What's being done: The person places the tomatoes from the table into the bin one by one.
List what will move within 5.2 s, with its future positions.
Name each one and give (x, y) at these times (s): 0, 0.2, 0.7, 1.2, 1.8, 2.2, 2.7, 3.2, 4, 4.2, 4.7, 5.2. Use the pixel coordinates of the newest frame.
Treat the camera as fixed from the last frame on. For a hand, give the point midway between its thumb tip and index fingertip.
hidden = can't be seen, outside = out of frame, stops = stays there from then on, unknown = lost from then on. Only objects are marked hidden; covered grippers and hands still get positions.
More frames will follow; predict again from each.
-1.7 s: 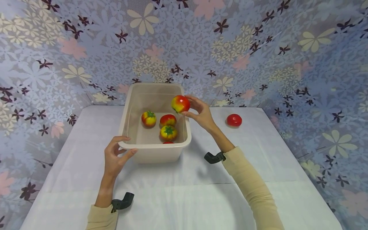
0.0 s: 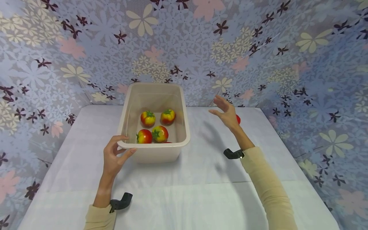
red tomato: (237, 119) (237, 119) (237, 119) (237, 119) (237, 119) (232, 120) (232, 120) (232, 120) (222, 108) (217, 105) (200, 96) (189, 95)
right hand: (218, 104) (223, 103) (232, 106) (236, 111) (240, 115) (239, 117) (237, 118) (236, 118) (227, 107) (223, 103) (206, 95) (196, 94)

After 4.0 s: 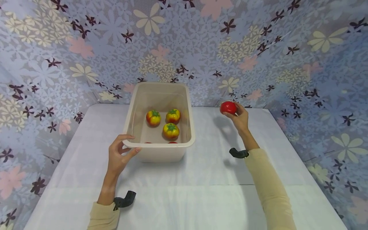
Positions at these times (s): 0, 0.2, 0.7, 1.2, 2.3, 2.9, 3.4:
red tomato: (228, 108) (223, 105) (207, 95) (195, 95) (181, 105) (175, 134) (175, 134)
right hand: (234, 107) (229, 103) (212, 95) (202, 94) (188, 104) (191, 106) (197, 111)

